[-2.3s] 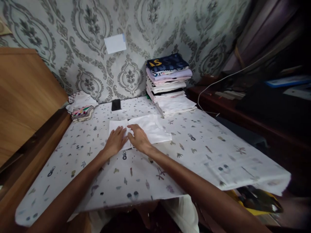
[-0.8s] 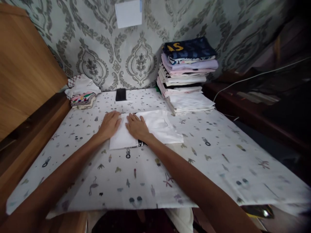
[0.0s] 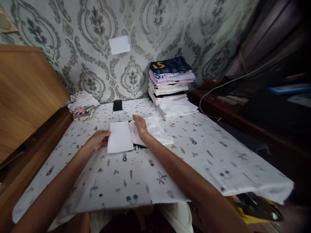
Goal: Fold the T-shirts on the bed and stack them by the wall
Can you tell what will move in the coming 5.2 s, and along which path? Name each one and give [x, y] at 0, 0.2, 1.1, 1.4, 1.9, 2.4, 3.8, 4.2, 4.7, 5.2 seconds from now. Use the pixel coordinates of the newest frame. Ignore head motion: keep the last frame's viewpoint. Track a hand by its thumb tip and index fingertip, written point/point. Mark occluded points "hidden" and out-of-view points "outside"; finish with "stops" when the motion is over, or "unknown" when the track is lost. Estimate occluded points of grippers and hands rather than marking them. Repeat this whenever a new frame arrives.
white shirt with black printed patch: [136, 135] [137, 134] [151, 127] [152, 129] [150, 133] [150, 132] [150, 131] [163, 130] [180, 99] [178, 106]
left hand: [112, 133]/[110, 132] [116, 131]/[113, 128] [159, 126]/[157, 120] [161, 130]/[158, 123] [149, 126]/[146, 120] [153, 133]/[149, 124] [146, 127]/[143, 114] [146, 129]/[142, 125] [146, 131]/[143, 132] [145, 131]/[144, 132]
right hand: [136, 116]/[131, 114] [139, 117]/[131, 116] [163, 108]/[151, 111] [161, 114]/[158, 111] [150, 121]/[146, 119] [152, 124]/[146, 119] [180, 113]/[154, 118] [175, 124]/[167, 122] [185, 96]/[184, 95] [181, 105]/[182, 103]

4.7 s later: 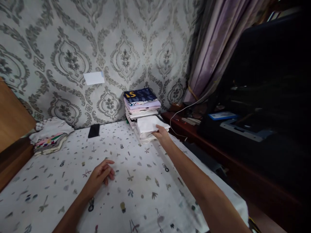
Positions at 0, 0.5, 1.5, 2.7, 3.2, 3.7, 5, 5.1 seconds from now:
white tank top with black lettering: [52, 128] [52, 128] [52, 128] [52, 128] [55, 127] [62, 134] [105, 186] [106, 187]
left hand: [114, 166]/[114, 164] [114, 164]/[115, 164] [114, 166]/[116, 166] [84, 149]/[86, 148] [38, 140]/[38, 139] [69, 144]/[71, 147] [45, 178]/[44, 177] [33, 180]/[30, 180]
right hand: [153, 122]/[152, 121] [152, 129]/[153, 127] [159, 128]/[166, 125] [95, 165]/[91, 162] [93, 165]/[88, 162] [86, 156]/[85, 156] [134, 193]/[134, 183] [139, 186]/[139, 177]

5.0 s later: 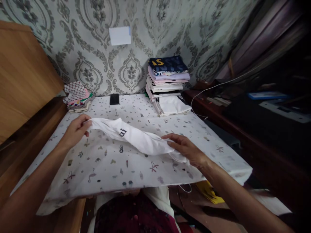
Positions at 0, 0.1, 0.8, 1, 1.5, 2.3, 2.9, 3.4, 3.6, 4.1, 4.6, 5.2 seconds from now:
white tank top with black lettering: [136, 138] [138, 138] [134, 141] [132, 144] [132, 137] [131, 140] [130, 141] [130, 140] [131, 141] [132, 142] [132, 140] [130, 139]
left hand: [94, 122]/[91, 123] [88, 121]/[84, 122] [84, 134]/[83, 133] [90, 143]/[89, 143] [64, 125]/[64, 121] [86, 118]/[83, 117] [97, 144]/[91, 147] [81, 146]/[78, 147] [102, 136]/[103, 136] [112, 125]/[112, 121] [104, 127]/[105, 120] [100, 162]/[109, 160]
right hand: [166, 143]/[163, 138] [170, 139]/[167, 135] [164, 133]/[162, 129] [140, 169]/[140, 164] [187, 130]/[191, 129] [155, 108]/[161, 109] [147, 164]/[143, 156] [150, 157]/[149, 160] [145, 138]/[142, 138] [144, 123]/[141, 120] [151, 121]/[148, 118] [132, 157]/[127, 150]

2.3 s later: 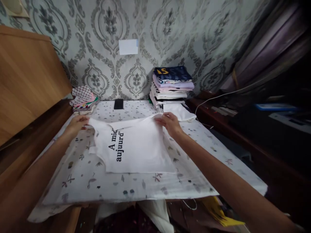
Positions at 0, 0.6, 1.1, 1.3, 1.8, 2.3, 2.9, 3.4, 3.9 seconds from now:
left hand: [90, 120]/[88, 120] [99, 147]/[93, 150] [83, 149]/[80, 149] [105, 140]/[106, 139] [115, 129]/[115, 126] [107, 130]/[108, 124] [101, 167]/[110, 165] [128, 134]/[130, 128] [119, 131]/[120, 126]
right hand: [159, 114]/[165, 116] [149, 173]/[146, 164] [153, 165]/[152, 168] [148, 144]/[145, 145] [147, 130]/[145, 126] [155, 128]/[152, 125] [135, 164]/[129, 157] [133, 152]/[127, 146] [152, 132]/[151, 128]

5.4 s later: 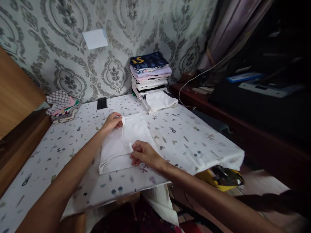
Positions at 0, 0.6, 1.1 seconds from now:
left hand: [124, 117]/[122, 117] [126, 142]/[125, 133] [125, 145]/[125, 137]
right hand: [131, 156]/[133, 150] [126, 131]/[122, 128] [126, 130]/[126, 123]

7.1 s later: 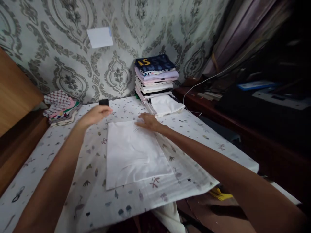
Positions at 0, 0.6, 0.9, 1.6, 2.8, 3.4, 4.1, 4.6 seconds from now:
white tank top with black lettering: [134, 153] [133, 153] [135, 156] [135, 156] [129, 174] [135, 169] [168, 119] [165, 98]
left hand: [110, 116]/[111, 116] [110, 125]/[111, 124] [106, 132]/[111, 132] [111, 138]/[111, 134] [109, 166]/[112, 157] [114, 169]/[113, 161] [153, 116]/[145, 113] [153, 96]/[148, 91]
right hand: [137, 124]/[138, 118] [138, 126]/[140, 123] [147, 128]/[145, 129] [144, 134]/[141, 128] [148, 164]/[141, 152] [156, 162]/[158, 153] [187, 111]/[189, 110] [179, 92]/[179, 89]

